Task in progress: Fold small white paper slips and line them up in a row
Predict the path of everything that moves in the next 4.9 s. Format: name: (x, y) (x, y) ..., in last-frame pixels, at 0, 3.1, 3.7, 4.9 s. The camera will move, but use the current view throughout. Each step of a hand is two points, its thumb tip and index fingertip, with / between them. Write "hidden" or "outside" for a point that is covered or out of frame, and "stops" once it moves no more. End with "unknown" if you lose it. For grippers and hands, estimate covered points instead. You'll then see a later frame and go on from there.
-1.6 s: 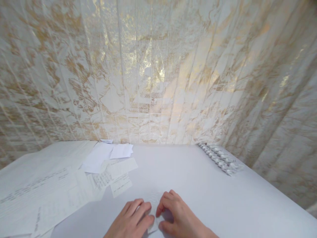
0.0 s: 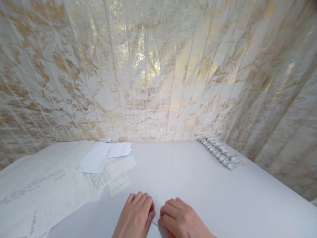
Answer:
small white paper slip: (156, 215) (151, 216) (151, 218) (147, 219)
left hand: (149, 209)/(152, 217) (147, 221)/(149, 219) (148, 231)/(149, 220) (139, 218)/(142, 215)
right hand: (159, 222)/(164, 228) (154, 226)/(151, 216) (153, 236)/(150, 217) (150, 219)/(151, 212)

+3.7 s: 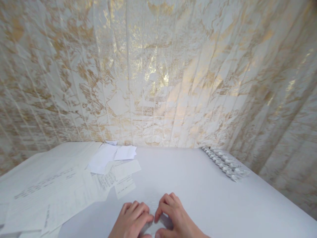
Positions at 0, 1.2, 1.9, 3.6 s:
small white paper slip: (154, 223) (150, 224) (151, 218) (153, 214)
left hand: (150, 236)/(151, 225) (142, 222)/(145, 219) (140, 224)/(150, 213) (150, 219)/(152, 208)
right hand: outside/(153, 222) (153, 225)/(154, 217) (163, 227)/(155, 215) (152, 217)/(162, 221)

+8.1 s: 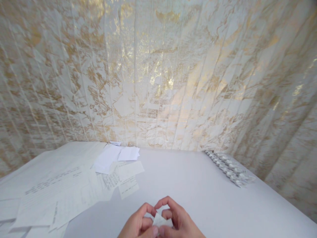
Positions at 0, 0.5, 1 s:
small white paper slip: (160, 221) (155, 213) (158, 217)
right hand: (154, 235)/(155, 213) (172, 198)/(172, 188) (158, 220)/(156, 210)

